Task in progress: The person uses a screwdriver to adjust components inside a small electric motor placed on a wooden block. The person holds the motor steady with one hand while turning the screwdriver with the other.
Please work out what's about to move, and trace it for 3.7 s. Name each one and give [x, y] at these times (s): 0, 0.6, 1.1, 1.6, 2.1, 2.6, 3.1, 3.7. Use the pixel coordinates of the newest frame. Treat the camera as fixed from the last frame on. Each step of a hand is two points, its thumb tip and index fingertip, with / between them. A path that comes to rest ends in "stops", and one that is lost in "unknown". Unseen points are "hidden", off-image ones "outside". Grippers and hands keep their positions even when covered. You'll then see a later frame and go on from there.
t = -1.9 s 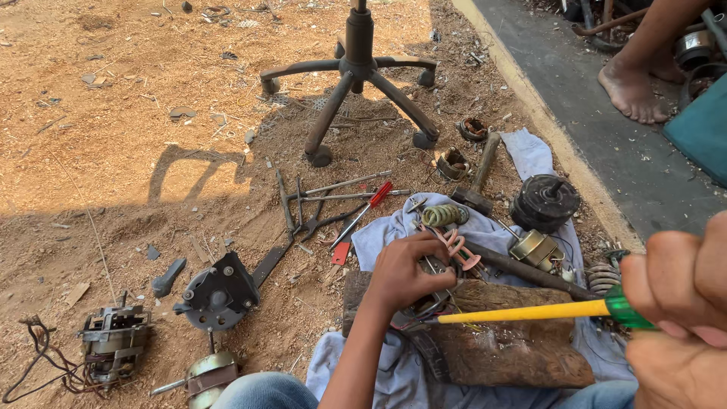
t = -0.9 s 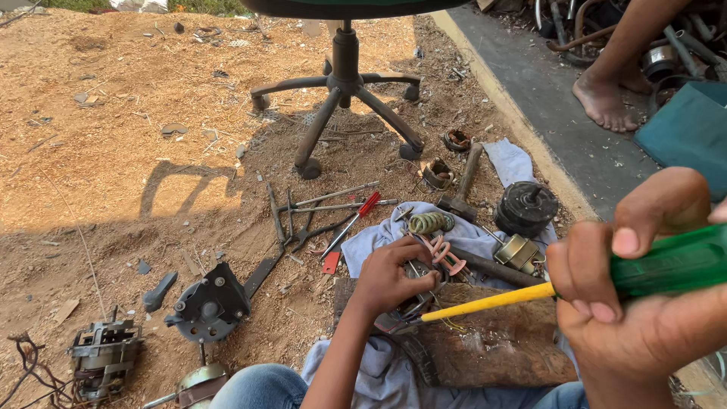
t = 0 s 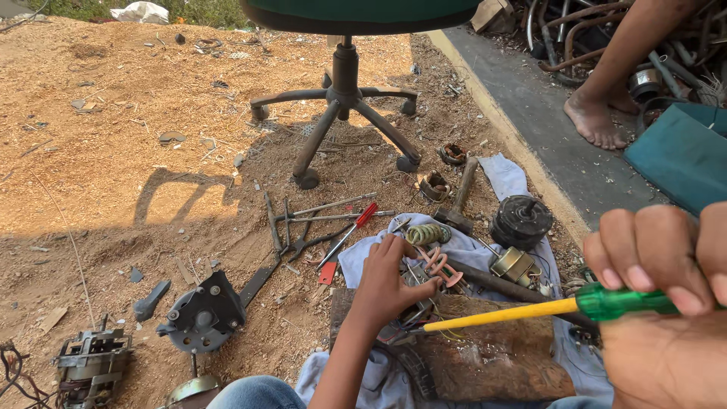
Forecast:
green-handled screwdriver with yellow shaft: [562, 306] [669, 364] [668, 380] [622, 359] [599, 286] [572, 271] [538, 240] [503, 243]
small silver electric motor: [411, 307] [401, 310] [402, 311] [399, 314] [397, 317] [397, 319] [399, 318] [398, 307]
left hand: [435, 285]/[413, 257] [437, 314]/[409, 254] [397, 326]/[434, 277] [399, 330]/[419, 265] [422, 298]/[409, 294] [422, 304]/[431, 295] [421, 298]/[424, 288] [398, 268]/[392, 268]
right hand: [707, 274]/[663, 292] outside outside [640, 379]/outside [723, 244]/[709, 285] outside/[688, 238] outside/[629, 149] [603, 143]/[586, 190]

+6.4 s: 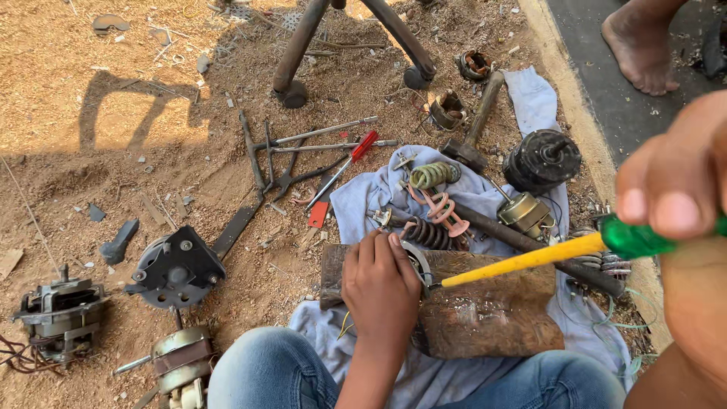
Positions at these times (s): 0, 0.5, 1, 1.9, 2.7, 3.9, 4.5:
green-handled screwdriver with yellow shaft: hidden [539, 257] [578, 278] [592, 293] [585, 285] outside [593, 363]
left hand: [393, 238]/[389, 243] [393, 238]/[389, 246] [393, 234]/[389, 241] [401, 231]/[392, 235] [427, 259]/[429, 265] [414, 238]/[400, 235] [410, 298]/[388, 220]

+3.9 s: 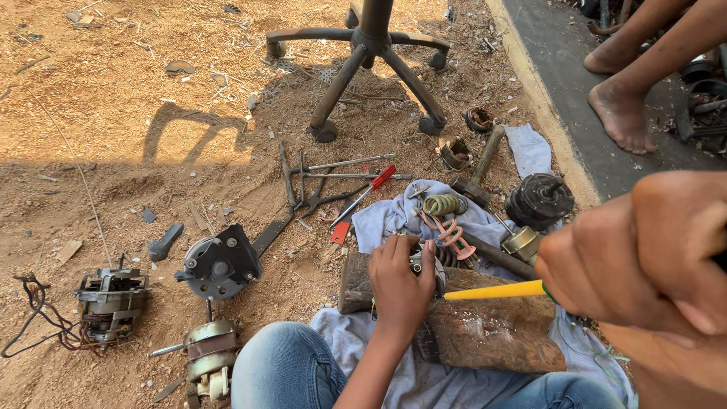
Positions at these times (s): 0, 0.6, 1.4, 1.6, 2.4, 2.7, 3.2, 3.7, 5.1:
green-handled screwdriver with yellow shaft: [534, 289] [562, 253] [550, 272] [568, 253] [626, 280] [636, 304] [672, 305] [595, 289] [575, 318]
left hand: [431, 245]/[417, 244] [424, 299]/[409, 228] [418, 300]/[432, 287] [428, 310]/[429, 282] [430, 302]/[427, 289] [429, 303]/[427, 291] [417, 320]/[421, 279] [408, 325]/[416, 302] [416, 308]/[413, 295]
right hand: outside/[635, 186] outside/[661, 163] outside/[656, 178] outside/[647, 170] outside/[663, 212] outside/[726, 196] outside outside/[699, 218] outside/[724, 199]

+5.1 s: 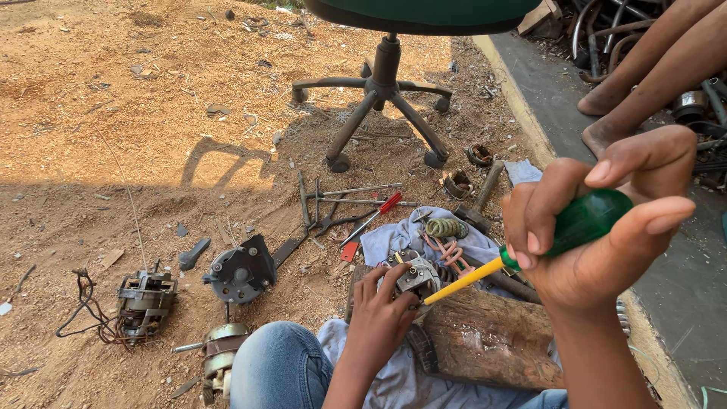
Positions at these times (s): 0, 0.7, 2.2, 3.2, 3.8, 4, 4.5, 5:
green-handled screwdriver with yellow shaft: [505, 260] [495, 255] [506, 257] [510, 257] [526, 272] [512, 289] [526, 288] [530, 281]
right hand: [675, 214]/[598, 174] [610, 167]/[537, 213] [636, 163]/[536, 177] [644, 194]/[540, 214] [694, 206]/[573, 244] [697, 253]/[576, 244] [701, 255]/[571, 222] [688, 277]/[575, 216]

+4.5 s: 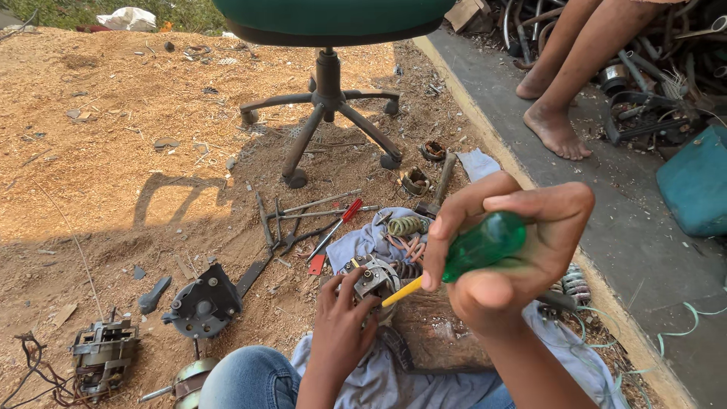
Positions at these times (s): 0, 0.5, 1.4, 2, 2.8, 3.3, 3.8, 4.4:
green-handled screwdriver with yellow shaft: [437, 273] [438, 265] [445, 261] [454, 261] [538, 164] [419, 168] [410, 162] [363, 171]
left hand: [374, 320]/[375, 303] [372, 320]/[372, 300] [374, 316]/[375, 302] [382, 310]/[373, 298] [347, 278]/[338, 276] [355, 275]/[366, 259] [356, 277]/[366, 259] [392, 285]/[363, 257]
right hand: [562, 217]/[474, 204] [554, 238]/[474, 199] [532, 160]/[446, 189] [611, 158]/[490, 194] [690, 87]/[587, 122] [518, 95]/[463, 125] [494, 92]/[448, 122] [416, 91]/[394, 102]

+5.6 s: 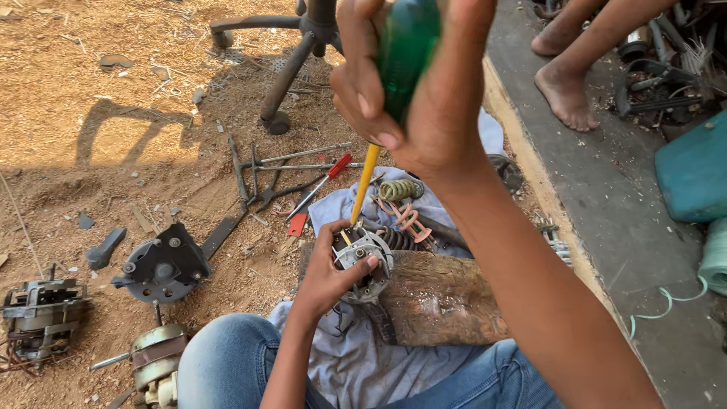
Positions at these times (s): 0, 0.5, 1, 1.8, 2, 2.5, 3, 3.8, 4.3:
green-handled screwdriver with yellow shaft: [375, 148] [383, 149] [387, 162] [402, 136] [398, 156] [410, 145] [427, 142] [551, 195] [545, 202]
left hand: [376, 260]/[353, 223] [370, 258]/[345, 225] [372, 260]/[349, 227] [375, 260]/[342, 227] [367, 252]/[341, 218] [347, 232]/[353, 227] [348, 236]/[354, 228] [354, 228]/[345, 227] [358, 226]/[349, 222]
right hand: outside/[376, 73] outside/[376, 43] outside/[411, 39] [519, 26]/[427, 52] [566, 39]/[451, 42] outside/[450, 27] [599, 38]/[457, 68] outside/[657, 150] outside/[645, 159]

